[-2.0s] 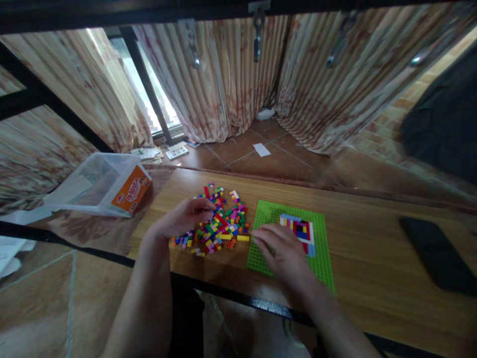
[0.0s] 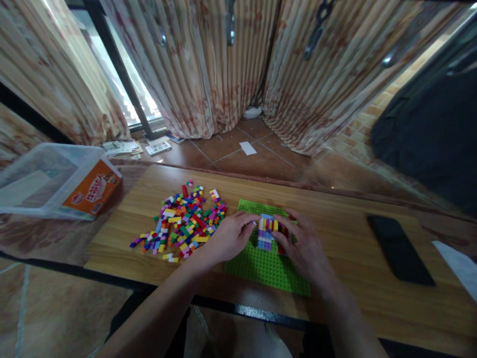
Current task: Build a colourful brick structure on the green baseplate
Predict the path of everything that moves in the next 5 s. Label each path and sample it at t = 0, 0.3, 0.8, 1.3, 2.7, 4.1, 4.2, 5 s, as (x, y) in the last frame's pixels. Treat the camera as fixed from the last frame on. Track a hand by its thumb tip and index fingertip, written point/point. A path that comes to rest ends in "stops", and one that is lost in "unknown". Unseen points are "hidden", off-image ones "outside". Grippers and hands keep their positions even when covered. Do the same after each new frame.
long yellow brick: (200, 239) (200, 239) (200, 239) (200, 239) hidden (225, 225) (257, 219) (276, 224)
small lilac brick: (253, 224) (256, 225) hidden hidden (233, 205) (203, 187) (208, 189) (244, 216)
left hand: (254, 224)/(263, 223) (255, 225)/(264, 224) (255, 226)/(266, 223) (258, 230)/(269, 226) (235, 208)/(243, 205) (206, 190)/(210, 183) (209, 192)/(214, 185) (246, 220)/(252, 215)
right hand: (274, 231)/(272, 218) (273, 231)/(272, 218) (273, 228)/(274, 214) (272, 224)/(271, 215) (284, 220)/(283, 214) (229, 228)/(228, 230) (258, 222)/(257, 222) (280, 226)/(277, 227)

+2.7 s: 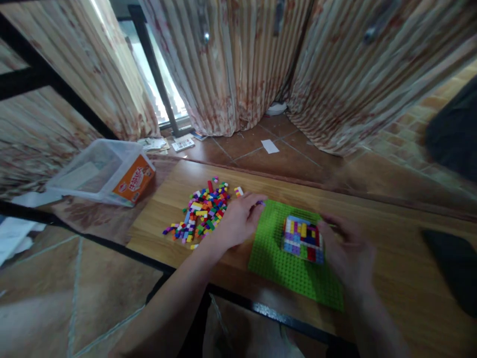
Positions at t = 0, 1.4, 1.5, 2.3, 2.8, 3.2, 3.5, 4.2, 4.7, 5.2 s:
long yellow brick: hidden (252, 222) (286, 219) (305, 227) stops
small lilac brick: (260, 203) (232, 183) (237, 186) (268, 216) (269, 216) (272, 217) (280, 221) (292, 224) stops
left hand: (263, 206)/(270, 204) (235, 186)/(238, 179) (238, 188)/(242, 182) (272, 219)/(279, 215) (272, 220)/(278, 215) (274, 220)/(282, 217) (281, 223)/(289, 222) (294, 225)/(301, 223) (292, 226)/(299, 222) (295, 224)/(304, 212)
right hand: (316, 223)/(313, 217) (256, 226)/(254, 227) (288, 222)/(286, 223) (311, 229)/(306, 229) (318, 223)/(316, 219) (311, 222)/(307, 219) stops

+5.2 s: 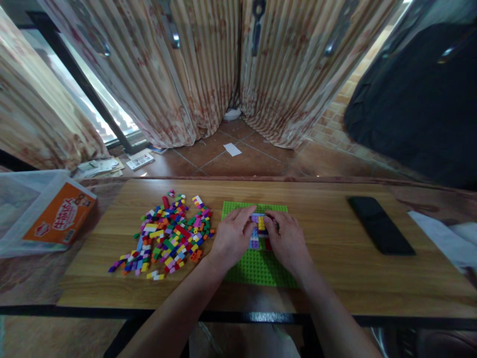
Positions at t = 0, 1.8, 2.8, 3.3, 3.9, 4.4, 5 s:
long red brick: (165, 202) (165, 202) (166, 203) (169, 200) (169, 203) (233, 207) (283, 211)
left hand: (252, 222)/(257, 209) (256, 232)/(261, 210) (171, 206)/(170, 199) (170, 203)/(171, 196) (169, 207)/(175, 203) (231, 216)/(234, 209) (239, 219)/(241, 211)
right hand: (267, 218)/(263, 215) (258, 217)/(263, 219) (260, 219)/(263, 221) (271, 209)/(262, 214) (273, 208)/(266, 213) (269, 207)/(264, 208) (278, 213)/(275, 211)

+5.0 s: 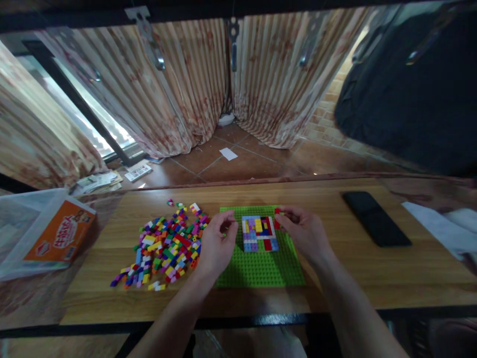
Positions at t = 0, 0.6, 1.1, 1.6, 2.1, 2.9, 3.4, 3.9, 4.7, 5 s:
long red brick: (278, 212) (265, 227) (265, 225) (265, 226) (265, 224) (263, 229) stops
left hand: (236, 224)/(237, 216) (238, 228)/(241, 219) (238, 230)/(241, 219) (238, 230)/(242, 219) (238, 232)/(245, 223) (237, 232)/(245, 221) (240, 232)/(237, 219) (267, 281)/(244, 230) (267, 275)/(243, 232) (189, 276)/(183, 248)
right hand: (274, 215)/(271, 212) (265, 220)/(260, 218) (262, 232)/(262, 215) (263, 236)/(262, 221) (263, 234)/(260, 220) (273, 218)/(272, 204) (283, 208)/(275, 209) (280, 212)/(274, 210) (287, 244)/(282, 224) (290, 241)/(288, 224)

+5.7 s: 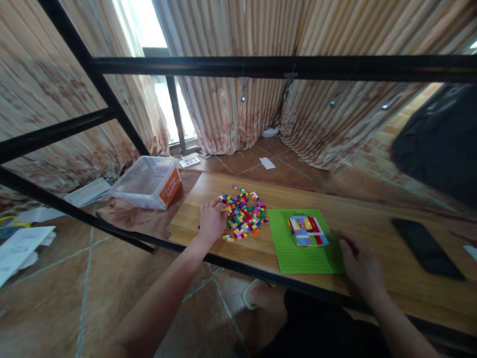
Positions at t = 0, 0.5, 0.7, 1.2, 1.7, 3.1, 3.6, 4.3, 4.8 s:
small yellow brick: hidden (249, 246) (249, 243) (248, 241) (248, 239) (253, 237) stops
small red and white brick piece: hidden (256, 248) (254, 245) (252, 242) (252, 240) (300, 224) (259, 236) (310, 213) (309, 216)
left hand: (223, 211)/(227, 210) (256, 251)/(250, 252) (255, 247)/(248, 246) (255, 241)/(250, 249) (259, 240)/(254, 247) (260, 237)/(260, 238) stops
right hand: (343, 241)/(340, 237) (255, 251)/(253, 248) (257, 246)/(254, 247) (254, 243)/(252, 246) (255, 243)/(251, 246) (305, 226)/(297, 226) (264, 241)/(260, 236) (314, 215)/(304, 213) (311, 214)/(302, 217)

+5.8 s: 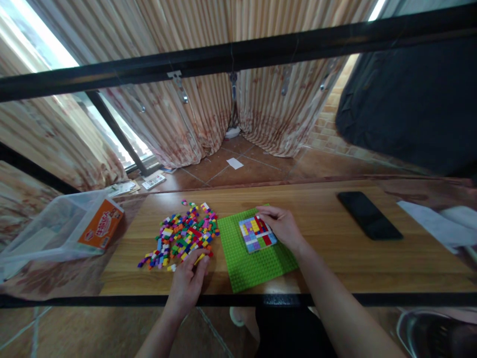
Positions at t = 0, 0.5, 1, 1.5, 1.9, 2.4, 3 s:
small yellow brick: (201, 257) (207, 254) (224, 251) (246, 249) (253, 258) (271, 227) (263, 227)
left hand: (208, 257)/(211, 255) (213, 256)/(216, 254) (229, 251)/(232, 246) (249, 253)/(245, 228) (250, 260)/(246, 237) (226, 257)/(228, 247) (228, 258)/(230, 249)
right hand: (258, 216)/(254, 210) (256, 217)/(252, 211) (267, 218)/(261, 211) (255, 246)/(246, 240) (255, 262)/(250, 267) (276, 230)/(274, 232) (264, 232)/(262, 233)

